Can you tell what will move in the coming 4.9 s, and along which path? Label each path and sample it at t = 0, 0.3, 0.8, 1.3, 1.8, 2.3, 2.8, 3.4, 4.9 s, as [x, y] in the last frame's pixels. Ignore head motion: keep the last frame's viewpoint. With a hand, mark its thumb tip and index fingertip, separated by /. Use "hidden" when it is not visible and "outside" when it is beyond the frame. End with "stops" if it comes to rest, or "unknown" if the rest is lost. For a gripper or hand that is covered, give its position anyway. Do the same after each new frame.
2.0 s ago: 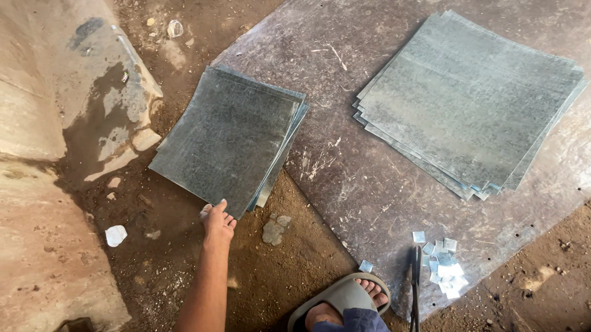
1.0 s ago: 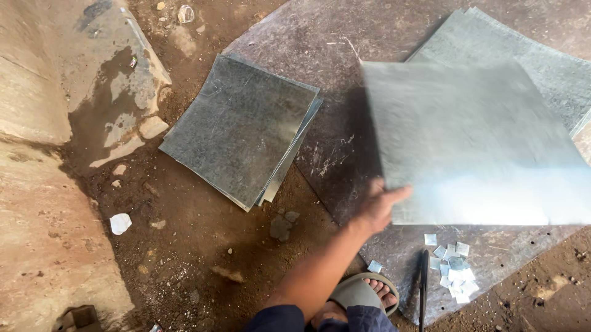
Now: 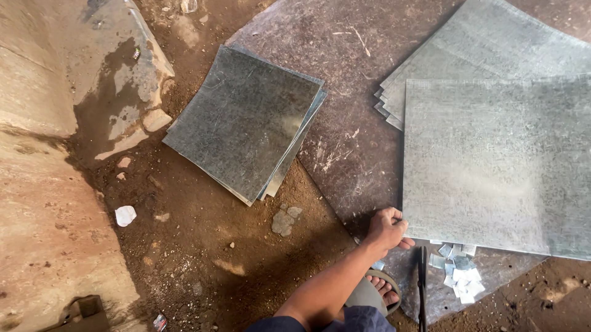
galvanized metal sheet: [503, 164] [505, 171] [490, 173] [494, 178] [493, 179] [494, 178] [494, 172] [442, 157] [418, 165]
long-handled tin snips: hidden [419, 317] [411, 309] [411, 306] [411, 302] [410, 293] [409, 295] [419, 321] [441, 331]
left hand: [405, 221]/[403, 216] [406, 227]/[406, 231] [402, 231]/[401, 237] [400, 232]/[400, 237] [400, 232]/[399, 231] [400, 233]/[398, 231] [401, 230]/[400, 225] [398, 196]/[392, 202] [446, 259]/[450, 266]

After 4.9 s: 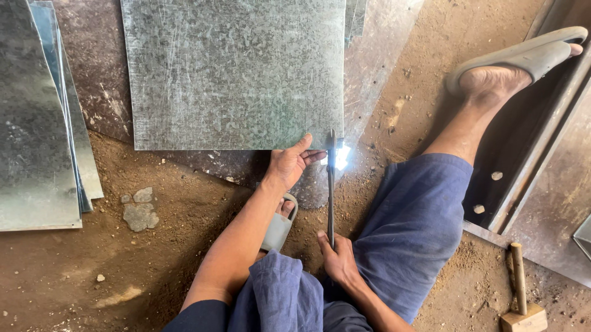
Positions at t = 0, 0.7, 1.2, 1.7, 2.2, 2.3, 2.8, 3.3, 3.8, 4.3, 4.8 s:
galvanized metal sheet: [235, 55] [233, 52] [266, 21] [269, 22] [289, 39] [288, 36] [294, 42] [293, 38] [294, 40] [285, 24] [288, 3]
long-handled tin snips: [331, 194] [332, 196] [326, 197] [306, 198] [318, 202] [316, 199] [304, 188] [304, 186] [303, 185] [296, 178] [311, 193]
left hand: [308, 138]/[314, 140] [305, 132]/[311, 131] [310, 128]/[315, 115] [218, 128]/[212, 123] [257, 143]/[256, 140] [259, 143]/[257, 140] [261, 146]/[256, 142] [261, 145]/[257, 141] [260, 146]/[256, 138] [260, 145]/[256, 138] [238, 84]/[241, 91]
right hand: [321, 231]/[326, 249] [331, 237]/[321, 233] [327, 238]/[319, 233] [315, 242]/[331, 257] [332, 248]/[326, 242] [331, 244]/[326, 239] [321, 226]/[321, 220] [321, 222]/[336, 237] [321, 224]/[319, 222] [313, 217]/[319, 225] [312, 233]/[317, 238]

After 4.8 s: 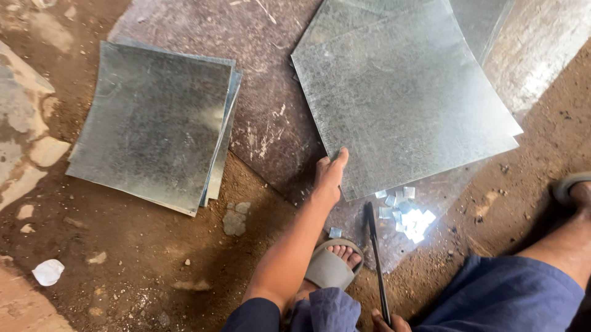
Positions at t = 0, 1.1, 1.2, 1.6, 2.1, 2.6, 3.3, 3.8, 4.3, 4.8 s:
galvanized metal sheet: [402, 97] [337, 122] [334, 123] [333, 124] [334, 124] [333, 125] [344, 119] [355, 104] [359, 106] [371, 118]
long-handled tin snips: [378, 263] [408, 273] [414, 276] [407, 260] [409, 259] [410, 248] [410, 276] [377, 270] [377, 264] [370, 260]
left hand: [343, 148]/[342, 153] [387, 198]/[392, 194] [387, 197]/[392, 193] [388, 198]/[394, 198] [389, 199]/[393, 197] [387, 198]/[394, 200] [424, 198]/[436, 207] [319, 178]/[312, 164] [332, 184]/[333, 180] [336, 196]/[335, 201]
right hand: [369, 305]/[373, 314] [394, 321]/[384, 313] [397, 322]/[386, 314] [394, 303]/[389, 295] [397, 298]/[396, 312] [398, 286]/[398, 301] [396, 320]/[384, 309] [377, 314]/[376, 313] [383, 314]/outside [385, 307]/[381, 303]

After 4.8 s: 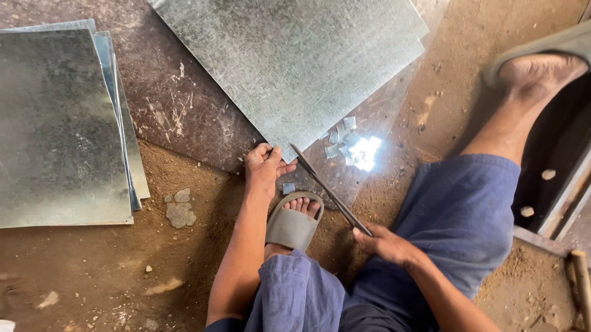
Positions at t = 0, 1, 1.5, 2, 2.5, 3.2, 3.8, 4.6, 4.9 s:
galvanized metal sheet: [288, 46] [288, 52] [289, 51] [285, 46] [242, 53] [257, 64] [258, 65] [256, 61] [258, 58]
long-handled tin snips: [332, 196] [326, 193] [324, 192] [341, 200] [353, 202] [360, 191] [358, 189] [377, 193] [364, 196]
left hand: [279, 147]/[279, 152] [277, 150]/[273, 149] [277, 149]/[273, 149] [259, 107]/[265, 119] [302, 134]/[307, 128] [334, 139]/[340, 140] [334, 140]/[340, 142] [329, 140]/[336, 138] [340, 119]/[353, 118]
right hand: [355, 234]/[352, 230] [349, 225]/[359, 242] [347, 225]/[359, 242] [352, 243]/[357, 249] [353, 244]/[344, 244] [355, 237]/[349, 230] [350, 229]/[356, 251] [373, 235]/[360, 233] [360, 237]/[345, 236]

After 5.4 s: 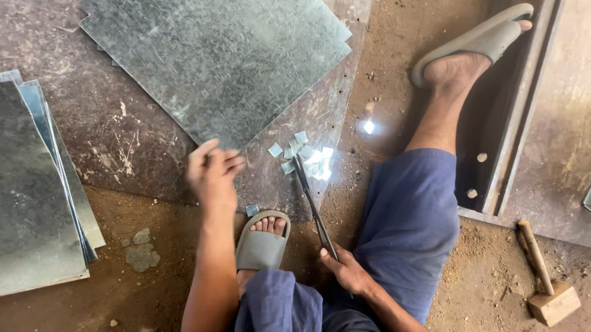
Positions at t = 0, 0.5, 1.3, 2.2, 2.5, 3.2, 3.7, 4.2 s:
galvanized metal sheet: [217, 46] [224, 52] [242, 68] [244, 71] [244, 70] [204, 75] [214, 88] [217, 93]
long-handled tin snips: [314, 210] [306, 209] [302, 210] [293, 202] [294, 202] [306, 212] [332, 205] [327, 197]
left hand: [222, 150]/[219, 141] [213, 163]/[205, 156] [247, 169]/[242, 169] [248, 171]/[246, 170] [247, 170]/[245, 169] [198, 144]/[203, 143] [297, 151]/[303, 151] [301, 151]/[308, 152]
right hand: [322, 251]/[317, 246] [322, 250]/[337, 263] [329, 243]/[326, 239] [321, 232]/[335, 242] [324, 234]/[336, 242] [323, 250]/[329, 265] [332, 250]/[325, 244] [329, 239]/[324, 236]

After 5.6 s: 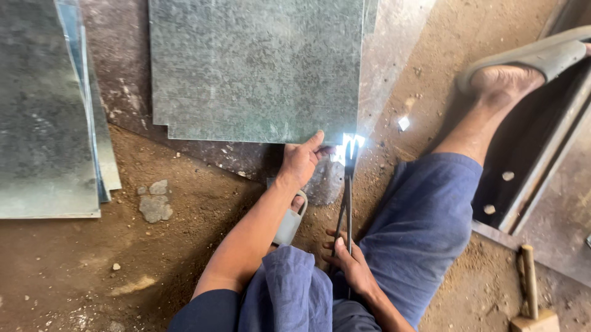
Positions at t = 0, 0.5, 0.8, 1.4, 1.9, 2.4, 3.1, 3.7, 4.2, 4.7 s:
galvanized metal sheet: [256, 51] [247, 9] outside [279, 12] stops
long-handled tin snips: [348, 196] [315, 195] [315, 189] [309, 197] stops
small square metal offcut: hidden hidden hidden [270, 182] [265, 186] [301, 131] hidden hidden hidden hidden
small square metal offcut: [404, 123] [404, 123] [404, 123] [404, 123] [402, 127] [347, 140] hidden hidden hidden hidden
pile of small metal offcuts: [346, 149] [346, 149] [346, 149] [346, 149] [346, 149] [346, 149] [346, 149] [335, 142] [316, 133] [314, 138]
left hand: [321, 134]/[325, 139] [311, 96]/[306, 112] [330, 59]/[327, 76] [271, 186]/[277, 172] [266, 176]/[263, 175] [299, 145]/[303, 130] [264, 184]/[263, 181] [293, 147]/[292, 139] [261, 169]/[260, 162] [76, 222]/[64, 219]
right hand: [339, 241]/[328, 233] [317, 237]/[317, 245] [322, 229]/[331, 244] [377, 156]/[384, 151] [395, 123]/[398, 125] [360, 141]/[359, 138] [332, 200]/[333, 199] [334, 169]/[357, 157] [309, 148]/[332, 132] [347, 203]/[346, 197]

